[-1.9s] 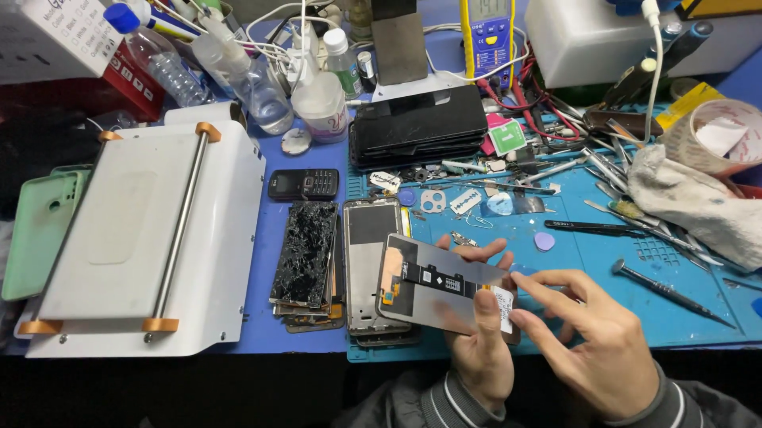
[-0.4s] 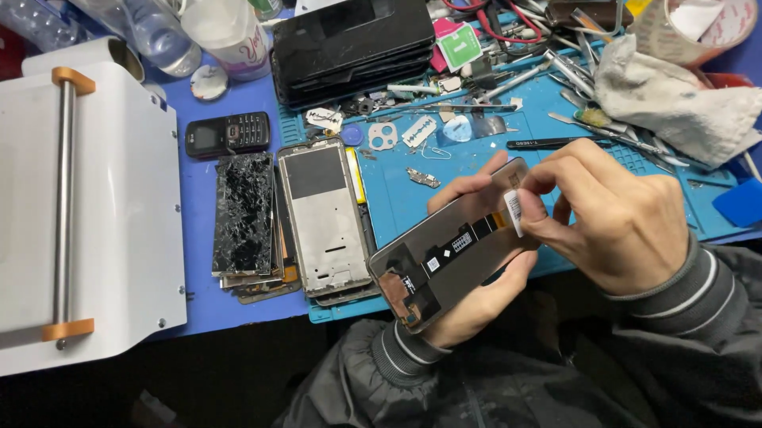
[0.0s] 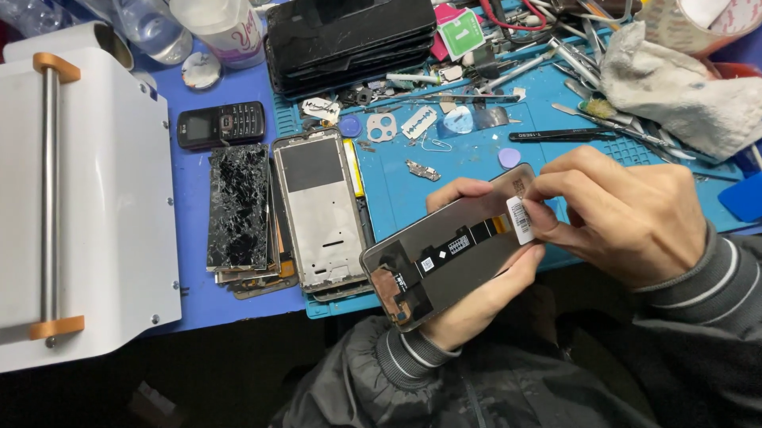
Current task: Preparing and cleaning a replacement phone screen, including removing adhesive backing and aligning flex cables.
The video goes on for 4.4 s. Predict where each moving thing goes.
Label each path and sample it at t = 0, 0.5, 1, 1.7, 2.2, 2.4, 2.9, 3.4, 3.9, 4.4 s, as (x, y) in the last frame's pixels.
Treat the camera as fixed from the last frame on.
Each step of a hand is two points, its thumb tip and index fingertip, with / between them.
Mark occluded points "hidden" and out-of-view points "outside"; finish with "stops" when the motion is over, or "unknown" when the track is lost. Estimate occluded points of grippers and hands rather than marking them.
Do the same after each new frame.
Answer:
replacement phone screen with flex cable: (452, 247) (460, 243) (469, 255) (468, 251) (457, 238) (452, 226) (453, 217) (449, 228) (462, 231) (522, 224)
razor blade with yellow tape: hidden hidden hidden hidden hidden (556, 221) (564, 210) (564, 187) (585, 194) (584, 147)
left hand: (532, 251)/(484, 185) (533, 244)/(484, 180) (538, 247)/(501, 189) (540, 240)/(498, 185) (534, 235)/(481, 173) (527, 243)/(474, 167) (529, 237)/(478, 155) (531, 240)/(478, 162) (549, 233)/(481, 158) (543, 262)/(500, 146)
right hand: (534, 195)/(545, 187) (554, 195)/(555, 178) (549, 200)/(548, 189) (555, 199)/(554, 179) (554, 197)/(549, 174) (583, 188)/(582, 163) (564, 225)/(569, 198) (571, 218)/(573, 196) (587, 203)/(577, 196) (573, 168)/(575, 150)

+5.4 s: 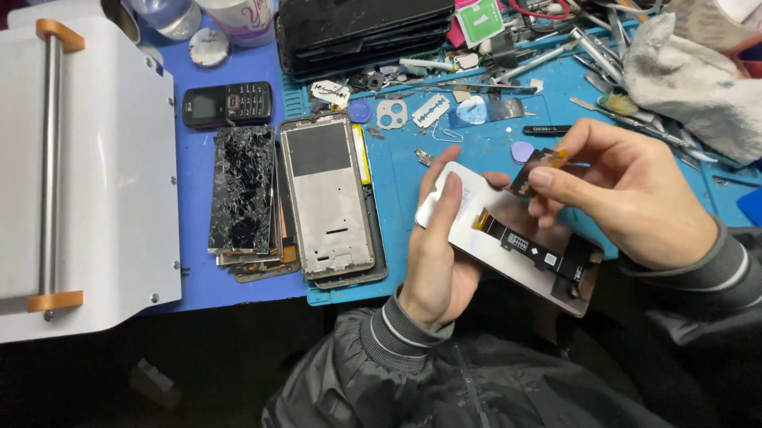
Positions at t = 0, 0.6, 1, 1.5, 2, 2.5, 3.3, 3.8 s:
replacement phone screen with flex cable: (510, 238) (483, 256) (483, 253) (488, 252) (495, 252) stops
razor blade with yellow tape: (537, 174) (512, 199) (526, 186) (516, 198) (510, 213) stops
left hand: (448, 184)/(458, 143) (384, 192)/(494, 166) (398, 188)/(467, 162) (409, 193)/(474, 163) (430, 204)/(484, 177) (444, 206)/(491, 177) (453, 201)/(496, 184) (438, 203)/(485, 167)
right hand: (542, 184)/(554, 176) (523, 205)/(531, 203) (549, 190)/(550, 198) (529, 202)/(531, 194) (520, 215)/(524, 206) (522, 216)/(531, 216) (525, 206)/(537, 207) (527, 212)/(538, 211)

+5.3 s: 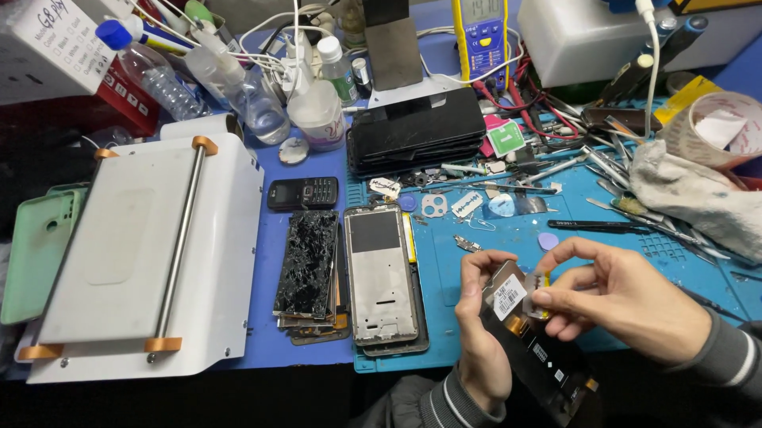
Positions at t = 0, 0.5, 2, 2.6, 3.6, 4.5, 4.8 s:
right hand: (544, 296)/(543, 287) (563, 289)/(545, 289) (546, 302)/(546, 311) (537, 299)/(537, 311) (533, 288)/(529, 291) (536, 298)/(536, 300) (533, 304)/(532, 307)

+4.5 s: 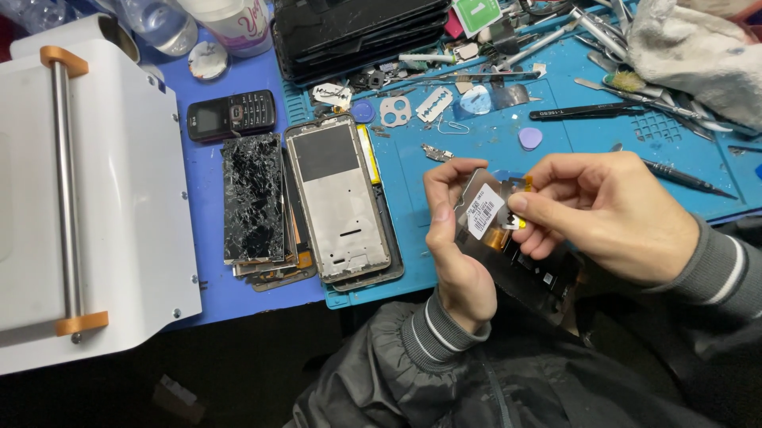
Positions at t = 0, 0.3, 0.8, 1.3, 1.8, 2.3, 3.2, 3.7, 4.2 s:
left hand: (446, 210)/(480, 165) (445, 210)/(479, 164) (445, 211)/(480, 167) (447, 211)/(483, 168) (451, 213)/(486, 170) (452, 205)/(495, 163) (443, 211)/(486, 170) (432, 210)/(476, 162) (426, 207)/(462, 157)
right hand: (520, 210)/(519, 212) (517, 217)/(515, 219) (512, 221)/(512, 231) (514, 214)/(516, 227) (517, 210)/(518, 219) (518, 197)/(516, 211) (512, 194)/(517, 207) (525, 195)/(524, 207) (513, 198)/(521, 211)

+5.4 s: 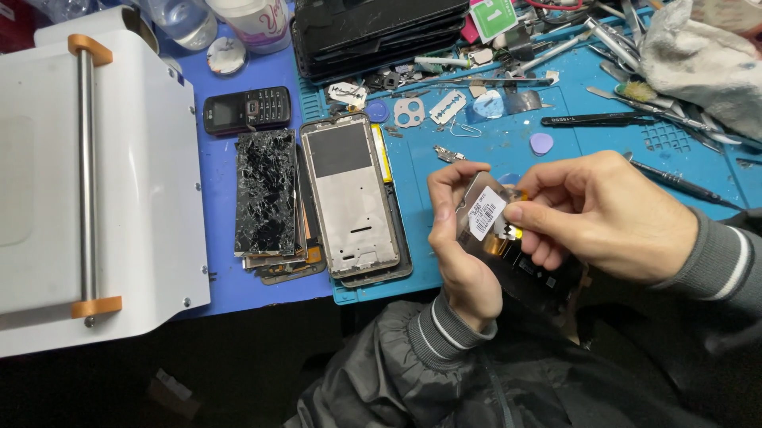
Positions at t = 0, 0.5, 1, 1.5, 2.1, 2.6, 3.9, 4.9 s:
replacement phone screen with flex cable: (514, 254) (518, 252) (522, 256) (524, 256) (509, 261) (516, 274) (519, 159) (463, 213)
razor blade with yellow tape: (511, 216) (515, 215) (520, 212) (520, 203) (577, 187) (592, 202) stops
left hand: (450, 214)/(483, 169) (450, 208)/(487, 168) (452, 210)/(492, 173) (455, 211)/(494, 173) (412, 184)/(471, 161) (429, 169)/(500, 162) (397, 222)/(504, 139) (524, 205)/(475, 147)
right hand: (514, 217)/(519, 235) (517, 217)/(518, 228) (520, 215)/(517, 221) (518, 202)/(516, 207) (587, 186)/(589, 173) (599, 208)/(571, 179) (600, 155)/(612, 139) (557, 206)/(545, 184)

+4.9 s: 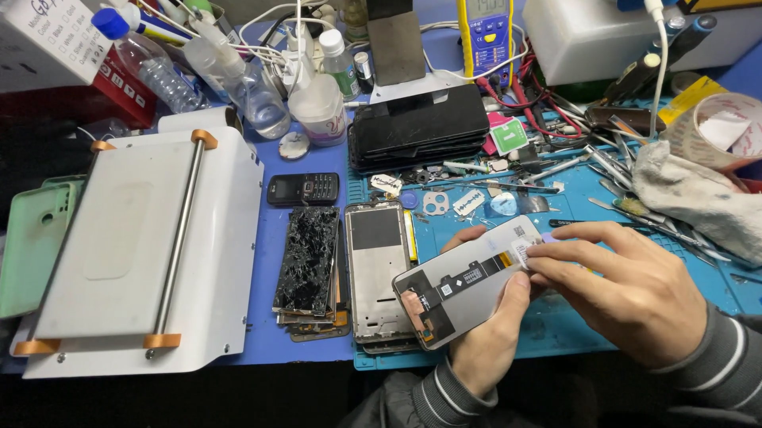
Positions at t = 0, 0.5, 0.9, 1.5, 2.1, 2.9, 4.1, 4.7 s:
right hand: (552, 285)/(539, 264) (542, 288)/(539, 263) (542, 284)/(538, 260) (540, 280)/(541, 264) (533, 267)/(534, 260) (543, 271)/(537, 257) (562, 268)/(545, 259) (545, 273)/(536, 254)

